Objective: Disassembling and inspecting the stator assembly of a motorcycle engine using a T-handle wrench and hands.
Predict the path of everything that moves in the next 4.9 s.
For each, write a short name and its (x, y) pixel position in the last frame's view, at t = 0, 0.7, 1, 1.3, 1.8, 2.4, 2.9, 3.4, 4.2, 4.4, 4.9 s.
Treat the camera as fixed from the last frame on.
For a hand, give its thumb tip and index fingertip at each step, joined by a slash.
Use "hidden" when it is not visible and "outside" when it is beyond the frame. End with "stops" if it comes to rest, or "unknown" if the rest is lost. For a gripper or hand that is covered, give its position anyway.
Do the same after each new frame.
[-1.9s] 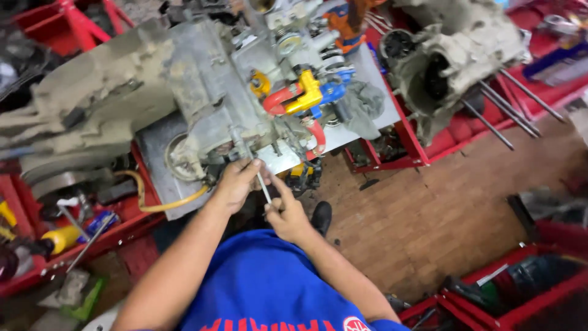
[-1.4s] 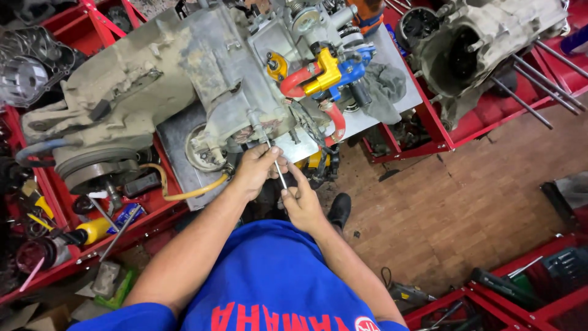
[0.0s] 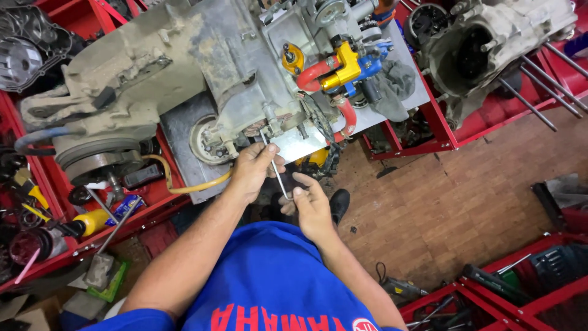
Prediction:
L-shaped steel hex key: (277, 175) (277, 175) (284, 168) (292, 165) (292, 151) (294, 154) (298, 160) (294, 157) (308, 170) (336, 171) (370, 184)
small steel bolt: hidden hidden hidden hidden hidden hidden hidden hidden (283, 169) (270, 164) (233, 150)
left hand: (273, 144)/(277, 151) (272, 145)/(277, 151) (285, 150)/(288, 154) (291, 137)/(293, 143) (293, 133)/(297, 137) (293, 137)/(298, 142) (292, 140)/(297, 146) (292, 139)/(292, 145) (296, 167)/(298, 166) (277, 168)/(283, 170) (248, 203)/(239, 194)
right hand: (300, 189)/(296, 174) (294, 188)/(291, 171) (290, 202)/(290, 184) (297, 189)/(297, 171) (295, 174)/(295, 152) (296, 170)/(296, 159) (300, 171)/(301, 162) (300, 164)/(295, 157) (318, 187)/(320, 183) (349, 185)/(349, 182) (384, 195)/(385, 194)

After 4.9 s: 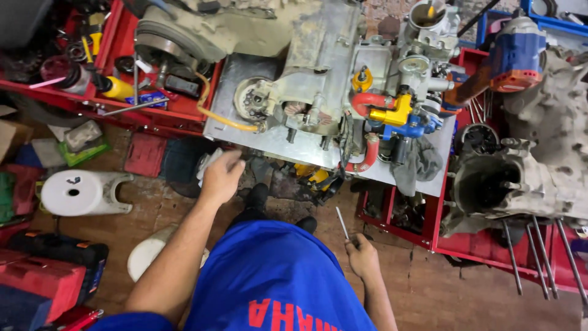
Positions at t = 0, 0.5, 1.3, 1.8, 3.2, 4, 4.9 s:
L-shaped steel hex key: (343, 225) (335, 228) (261, 219) (263, 213) (278, 226) (273, 149) (279, 141)
small steel bolt: (263, 116) (241, 77) (271, 74) (255, 49) (261, 65) hidden hidden
left hand: (242, 163)/(241, 153) (239, 83)/(240, 75) (262, 102)/(263, 103) (258, 51)/(259, 52) (257, 65)/(262, 63) (259, 89)/(258, 83) (257, 136)/(254, 134)
right hand: (347, 242)/(348, 243) (328, 249)/(328, 245) (253, 235)/(254, 237) (256, 227)/(256, 229) (273, 239)/(273, 243) (276, 163)/(281, 163) (293, 166)/(295, 160)

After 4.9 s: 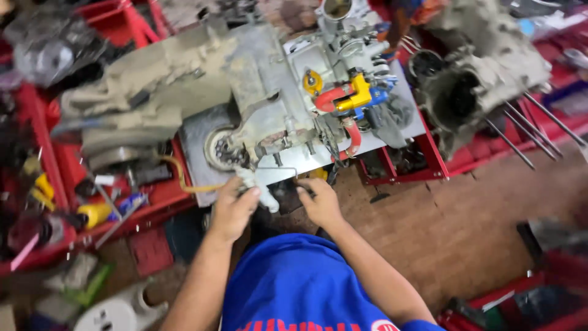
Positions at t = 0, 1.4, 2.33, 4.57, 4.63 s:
slotted metal retainer plate: (258, 188) (315, 152) (314, 145) (257, 89) (260, 91)
left hand: (257, 187)/(253, 187) (304, 163)/(297, 160) (304, 159)/(300, 149) (272, 132)/(266, 131) (272, 132)/(267, 131)
right hand: (299, 189)/(298, 183) (330, 155)/(330, 150) (321, 137)/(322, 138) (248, 59)/(241, 55) (249, 59)/(242, 56)

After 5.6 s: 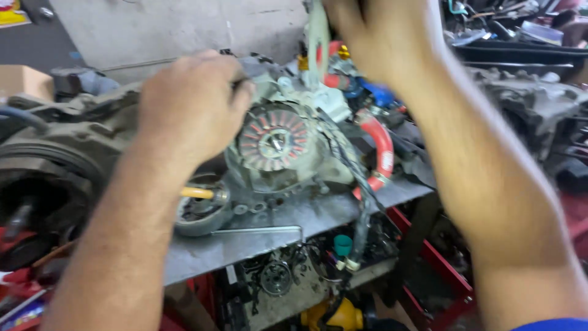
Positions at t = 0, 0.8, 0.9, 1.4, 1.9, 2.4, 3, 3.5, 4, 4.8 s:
slotted metal retainer plate: (318, 44) (317, 146) (313, 144) (310, 141) (308, 160) (310, 155) (311, 149) (316, 145) (319, 146) (310, 149)
left hand: (252, 86)/(239, 86) (312, 186)/(300, 177) (310, 186)/(299, 171) (303, 183)/(292, 169) (304, 184)/(291, 171) (304, 188)/(293, 171) (307, 185)/(292, 166) (308, 189)/(291, 172) (306, 186)/(292, 167) (306, 186)/(291, 177)
right hand: (345, 10)/(337, 19) (316, 126)/(317, 122) (320, 133)/(318, 124) (320, 120)/(329, 121) (319, 156)/(319, 141) (319, 175)/(315, 129) (326, 169)/(317, 126) (335, 164)/(317, 130) (338, 161)/(315, 128) (323, 160)/(312, 118)

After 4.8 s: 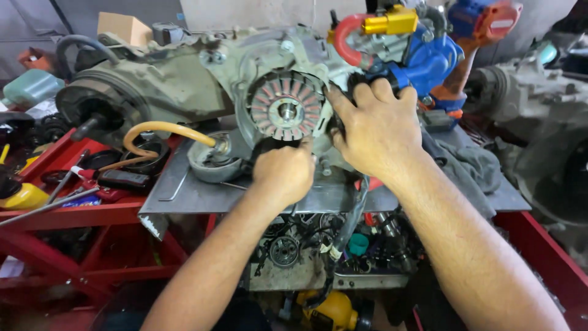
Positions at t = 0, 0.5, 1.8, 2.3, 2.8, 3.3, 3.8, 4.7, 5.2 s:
slotted metal retainer plate: (322, 120) (328, 121) (314, 84) (297, 72) (289, 69) (289, 70) (286, 65) (301, 89) (308, 152)
left hand: (315, 157)/(307, 147) (310, 152)/(314, 141) (300, 80)/(310, 76) (278, 68)/(273, 53) (264, 66)/(265, 61) (262, 76)/(258, 66) (258, 64)/(257, 53) (294, 94)/(296, 83) (308, 144)/(311, 135)
right hand: (333, 134)/(333, 88) (342, 119)/(343, 102) (315, 137)/(329, 109) (316, 140)/(324, 90) (311, 146)/(320, 85) (304, 141)/(317, 75) (303, 139)/(316, 74) (317, 132)/(329, 85) (301, 176)/(318, 152)

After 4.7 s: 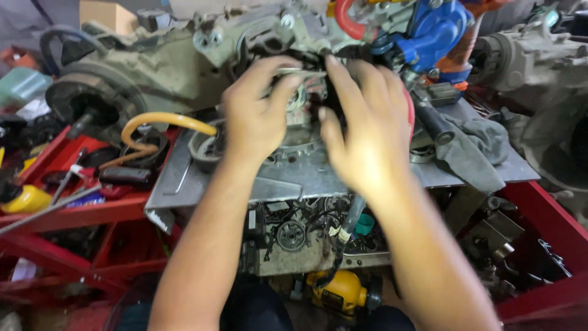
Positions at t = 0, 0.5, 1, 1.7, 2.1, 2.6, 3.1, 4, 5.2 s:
slotted metal retainer plate: (301, 73) (312, 138) (312, 148) (303, 151) (328, 116) (330, 88) (328, 81) (328, 79) (327, 74)
left hand: (294, 78)/(296, 67) (311, 129)/(313, 120) (312, 131)/(315, 120) (288, 152)/(293, 147) (291, 86)/(302, 73) (298, 81)/(298, 73) (301, 76)/(304, 70) (302, 70)/(301, 70) (302, 72)/(305, 59)
right hand: (322, 117)/(331, 66) (306, 163)/(322, 138) (300, 165)/(312, 143) (312, 162)/(315, 149) (325, 140)/(332, 146) (329, 117)/(341, 117) (323, 108)/(330, 111) (333, 112)/(334, 112) (335, 101)/(340, 103)

